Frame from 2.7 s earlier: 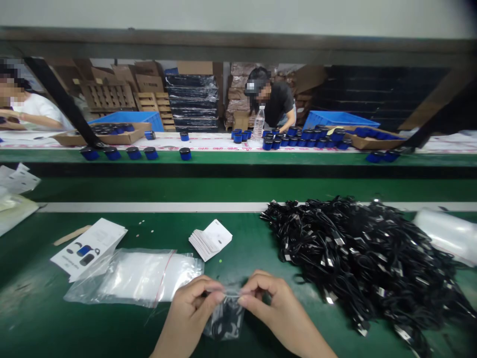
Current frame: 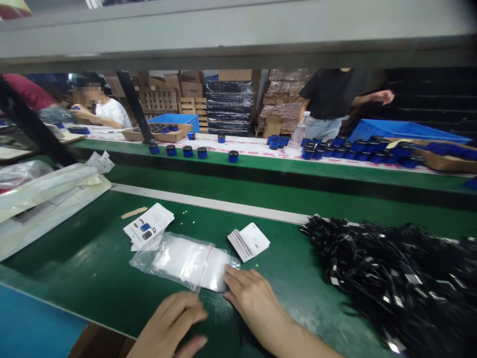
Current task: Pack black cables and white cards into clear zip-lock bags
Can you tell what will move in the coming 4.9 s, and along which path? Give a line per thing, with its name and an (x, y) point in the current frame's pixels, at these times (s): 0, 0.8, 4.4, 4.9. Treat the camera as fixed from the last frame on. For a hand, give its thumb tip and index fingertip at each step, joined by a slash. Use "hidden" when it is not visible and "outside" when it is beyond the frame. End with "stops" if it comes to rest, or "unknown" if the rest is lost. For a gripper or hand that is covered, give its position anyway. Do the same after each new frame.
small clear zip-lock bag: hidden (226, 272) (263, 310) (290, 330)
white printed card: hidden hidden (254, 236) (276, 287)
left hand: (205, 339)/(207, 327) (221, 271)/(219, 274) (239, 316)/(233, 334) (273, 311)/(275, 326)
right hand: (230, 294)/(223, 283) (239, 287)/(236, 280) (261, 237)/(261, 247) (286, 299)/(283, 306)

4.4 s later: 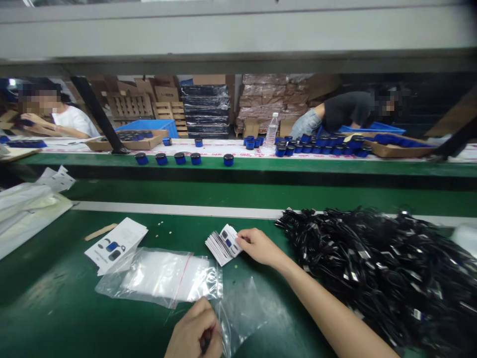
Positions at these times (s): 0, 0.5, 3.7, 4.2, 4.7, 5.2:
small clear zip-lock bag: (240, 313) (262, 328) (260, 308) (275, 335) (269, 330) (262, 325)
white printed card: (230, 239) (249, 287) (252, 301) hidden hidden hidden
left hand: (216, 325)/(210, 345) (246, 313)/(250, 327) unknown
right hand: (237, 239)/(237, 249) (258, 298)/(255, 306) (279, 325)/(292, 312) (274, 346)/(262, 298) (330, 253)/(323, 250) (285, 321)/(282, 327)

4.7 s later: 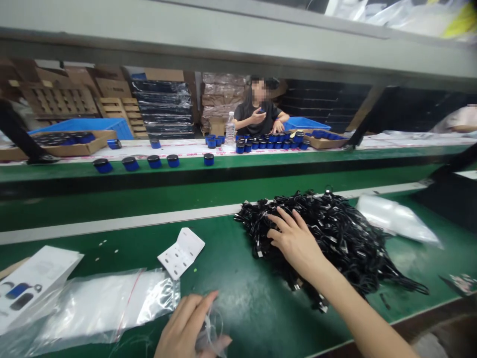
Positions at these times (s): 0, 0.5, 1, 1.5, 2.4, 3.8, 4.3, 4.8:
small clear zip-lock bag: (221, 327) (212, 325) (212, 325) (199, 321) (202, 330) outside hidden hidden
coiled black cable: hidden (228, 317) (212, 323) (197, 323) (202, 333) outside hidden hidden
right hand: (275, 237)/(270, 236) (231, 314)/(228, 321) (221, 320)/(220, 312) (209, 316)/(209, 324) (212, 309)/(212, 319) (181, 357)/(175, 329) (156, 334)/(150, 308) (180, 303)/(172, 307)

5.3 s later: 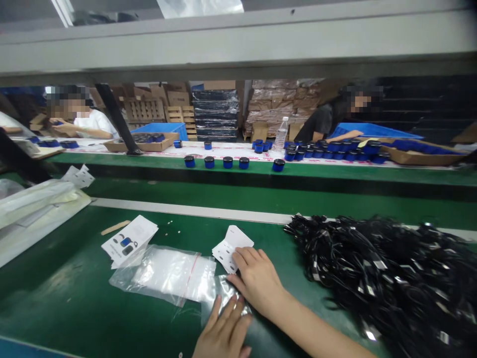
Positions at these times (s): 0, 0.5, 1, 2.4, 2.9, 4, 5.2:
small clear zip-lock bag: (226, 301) (235, 300) stops
white printed card: hidden hidden hidden hidden hidden (284, 329) (294, 314)
stack of white cards: (231, 248) (231, 248) (230, 248) (242, 249) (237, 248) stops
left hand: (246, 336)/(248, 315) (247, 337)/(254, 323) (243, 337)/(253, 322) (242, 265)/(224, 242) (232, 282)/(219, 267) (270, 308)/(272, 321) (257, 301)/(251, 301)
right hand: (234, 271)/(233, 259) (230, 255)/(239, 263) (229, 247)/(238, 258) (230, 241)/(237, 247) (239, 243)/(242, 250) (280, 304)/(279, 316) (303, 308)/(314, 331)

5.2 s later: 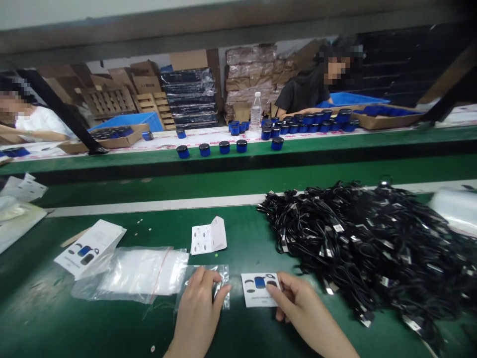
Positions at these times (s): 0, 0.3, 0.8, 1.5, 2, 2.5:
small clear zip-lock bag: (204, 287) (203, 288) (218, 286) (209, 286) (210, 288) (212, 280)
white printed card: (260, 289) (257, 298) (234, 308) (226, 320) (230, 318) (223, 328)
left hand: (227, 284)/(222, 285) (217, 285)/(220, 287) (220, 292)/(223, 306) (216, 301)/(226, 293) (211, 318)/(222, 283) (207, 312)/(220, 284)
right hand: (268, 283)/(278, 301) (263, 288)/(268, 297) (234, 295)/(233, 308) (223, 305)/(217, 314) (218, 305)/(218, 319) (223, 305)/(223, 321)

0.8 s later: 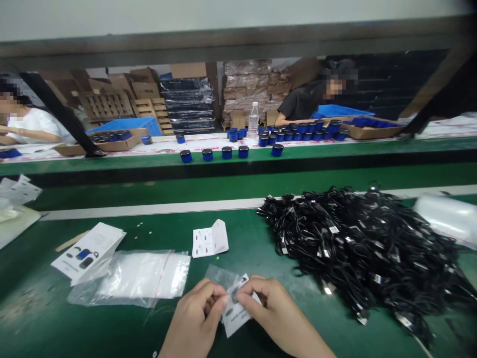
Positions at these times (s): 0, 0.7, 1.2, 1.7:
white printed card: (238, 308) (231, 319) (234, 318) (228, 328)
left hand: (224, 293)/(227, 307) (221, 302)/(229, 294) (215, 319)/(226, 284) (212, 314)/(224, 285)
right hand: (238, 295)/(238, 308) (228, 305)/(222, 315) (222, 306)/(223, 320) (228, 305)/(228, 321)

